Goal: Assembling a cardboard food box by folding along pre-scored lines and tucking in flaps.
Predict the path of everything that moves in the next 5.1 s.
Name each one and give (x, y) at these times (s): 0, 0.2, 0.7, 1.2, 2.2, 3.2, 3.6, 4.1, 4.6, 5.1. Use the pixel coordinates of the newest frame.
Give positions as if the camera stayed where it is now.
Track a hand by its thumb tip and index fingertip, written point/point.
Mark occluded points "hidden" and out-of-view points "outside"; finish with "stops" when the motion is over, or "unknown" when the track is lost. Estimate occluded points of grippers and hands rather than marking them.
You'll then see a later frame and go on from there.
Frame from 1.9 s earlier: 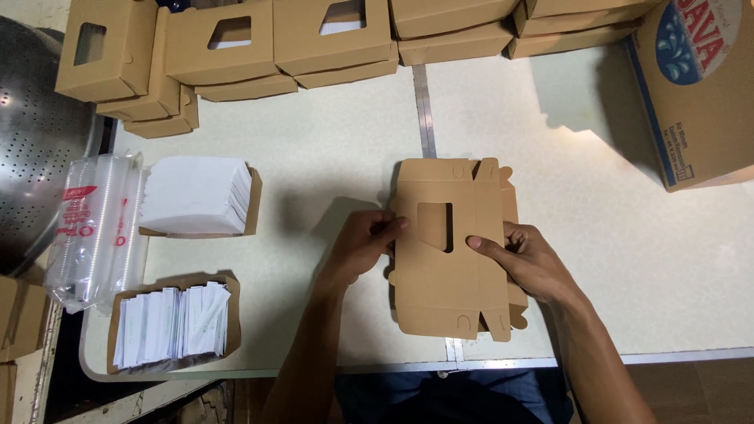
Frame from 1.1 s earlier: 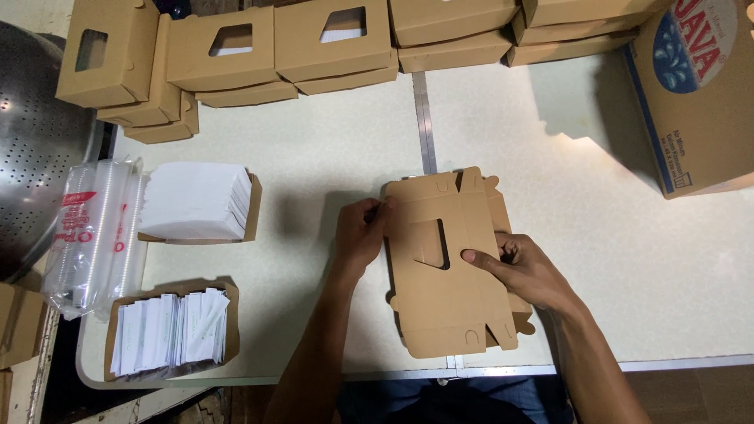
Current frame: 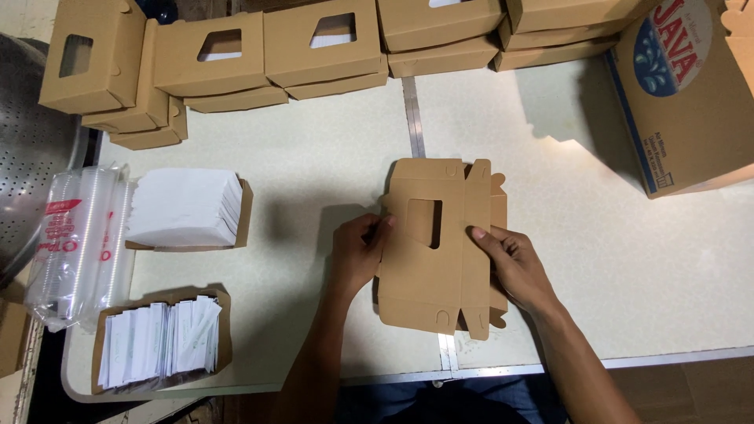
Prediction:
brown cardboard food box blank with window: (441, 249) (443, 246) (448, 242) (442, 243) (432, 263) (435, 267) (437, 276) (435, 271) (432, 275) (430, 277)
left hand: (387, 219)/(387, 234) (387, 215)/(379, 223) (460, 258)/(427, 212) (450, 262)/(424, 218) (408, 266)/(411, 229) (436, 257)/(431, 244) (444, 251)/(439, 252) (408, 246)/(409, 241) stops
right hand: (469, 227)/(461, 253) (479, 224)/(474, 244) (451, 235)/(448, 247) (444, 244)/(442, 258) (461, 258)/(456, 227) (466, 248)/(458, 241) (467, 256)/(457, 251) (491, 245)/(485, 242) (447, 250)/(444, 244) (445, 248)/(448, 249)

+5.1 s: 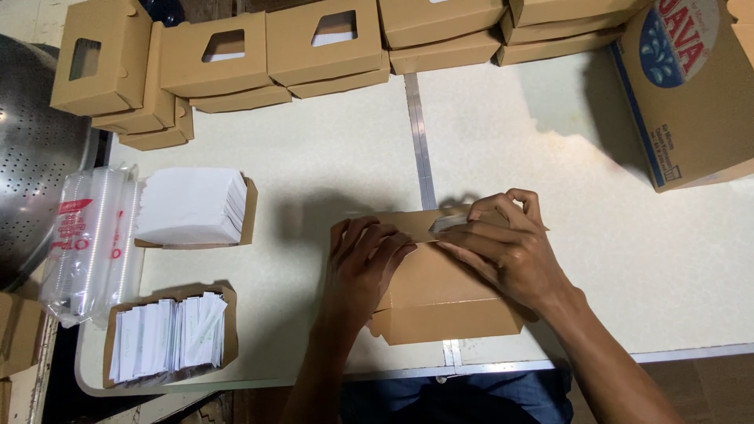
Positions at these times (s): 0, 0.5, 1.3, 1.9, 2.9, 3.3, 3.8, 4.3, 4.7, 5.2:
brown cardboard food box blank with window: (429, 273) (439, 273) (437, 261) (445, 272) (431, 284) (432, 292) (442, 288) stops
left hand: (412, 242)/(409, 238) (399, 240)/(394, 238) (363, 200)/(352, 178) (368, 203)/(367, 185) (367, 191)/(363, 183) (354, 197)/(352, 187) (366, 204)/(356, 211) (368, 197)/(365, 203) (380, 211)/(377, 191) (384, 212)/(378, 198)
right hand: (444, 244)/(446, 245) (482, 230)/(477, 229) (510, 187)/(508, 155) (509, 190)/(509, 171) (484, 190)/(488, 185) (478, 196)/(480, 190) (481, 184)/(490, 181) (480, 187)/(483, 182) (466, 192)/(474, 183) (453, 205)/(466, 183)

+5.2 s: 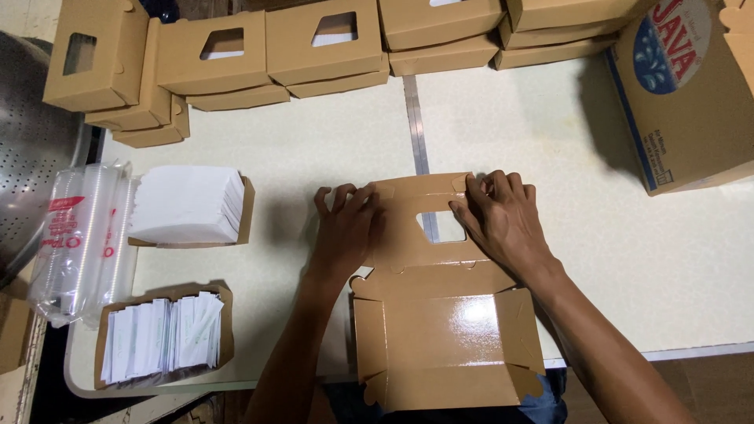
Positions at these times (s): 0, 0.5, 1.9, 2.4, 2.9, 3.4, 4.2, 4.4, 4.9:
brown cardboard food box blank with window: (441, 286) (441, 286) (467, 311) (470, 294) (480, 288) (498, 278) (518, 279) stops
left hand: (384, 213)/(378, 199) (385, 221)/(377, 199) (423, 216)/(454, 185) (406, 198)/(411, 186) (410, 213)/(428, 192) (411, 227)/(424, 217) (427, 275)/(428, 243) (431, 279)/(427, 247) (442, 265)/(434, 230)
right hand: (454, 207)/(466, 185) (463, 206)/(468, 187) (466, 238)/(466, 227) (466, 242)/(467, 216) (467, 232)/(463, 209) (469, 223)/(466, 219) (471, 256)/(458, 238) (471, 256)/(453, 232) (463, 263)/(445, 238)

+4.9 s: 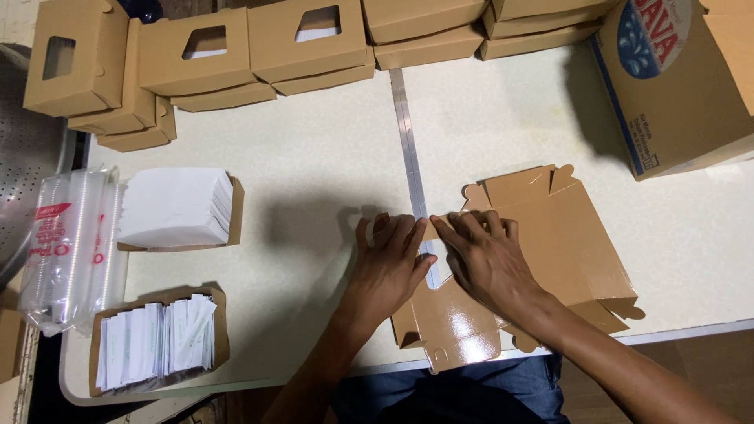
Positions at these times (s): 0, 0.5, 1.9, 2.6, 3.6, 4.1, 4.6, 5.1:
brown cardboard food box blank with window: (509, 266) (507, 266) (477, 183) (475, 176) (477, 172) (481, 170) (460, 210) (438, 238)
left hand: (432, 256)/(422, 221) (440, 267)/(420, 221) (400, 253)/(400, 247) (405, 239)/(396, 238) (420, 249)/(423, 238) (415, 245)/(421, 231) (342, 220)/(352, 205) (375, 291)/(355, 247)
right hand: (452, 253)/(435, 229) (456, 259)/(441, 227) (446, 265)/(450, 241) (446, 233)/(465, 240) (436, 235)/(442, 200) (436, 228)/(447, 187) (460, 260)/(436, 242) (517, 256)/(518, 217)

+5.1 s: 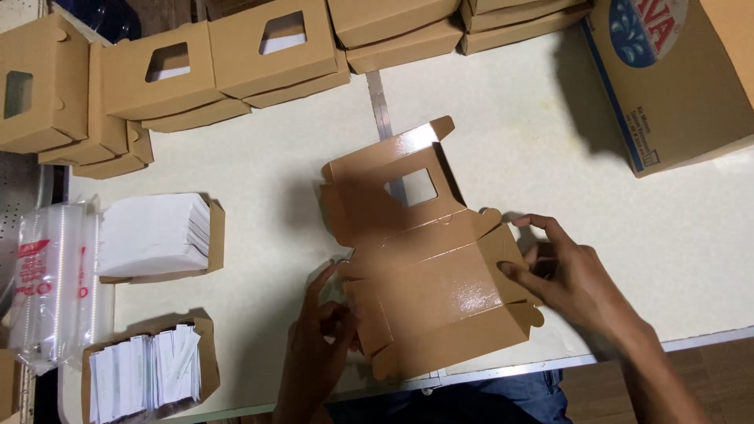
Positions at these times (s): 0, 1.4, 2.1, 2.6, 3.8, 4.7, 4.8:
brown cardboard food box blank with window: (422, 253) (399, 209) (344, 222) (348, 203) (350, 197) (363, 210) (363, 209)
left hand: (358, 313)/(336, 266) (362, 314)/(356, 298) (418, 252)/(412, 254) (413, 254)/(409, 232) (404, 253)/(396, 245) (404, 261)/(401, 254) (405, 262)/(400, 256)
right hand: (506, 270)/(506, 226) (476, 312)/(491, 239) (428, 307)/(418, 277) (433, 312)/(428, 280) (421, 264)/(419, 246) (426, 273)/(434, 276) (427, 273)/(434, 275)

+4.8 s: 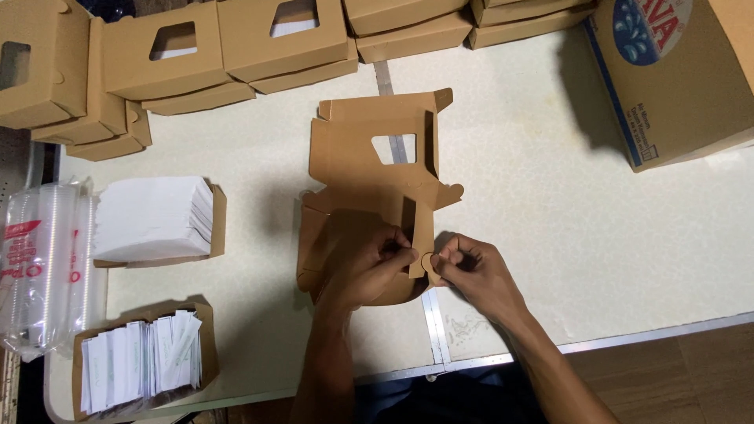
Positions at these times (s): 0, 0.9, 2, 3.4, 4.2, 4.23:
brown cardboard food box blank with window: (371, 199) (372, 194) (363, 177) (374, 194) (369, 199) (369, 199)
left hand: (413, 251)/(408, 245) (416, 257)/(409, 250) (409, 245)/(403, 244) (417, 254)/(416, 250) (424, 261)/(419, 261) (427, 261)/(420, 255)
right hand: (433, 264)/(440, 266) (429, 252)/(431, 259) (438, 247)/(435, 250) (431, 263)/(435, 268) (429, 257)/(432, 268) (429, 257)/(431, 269)

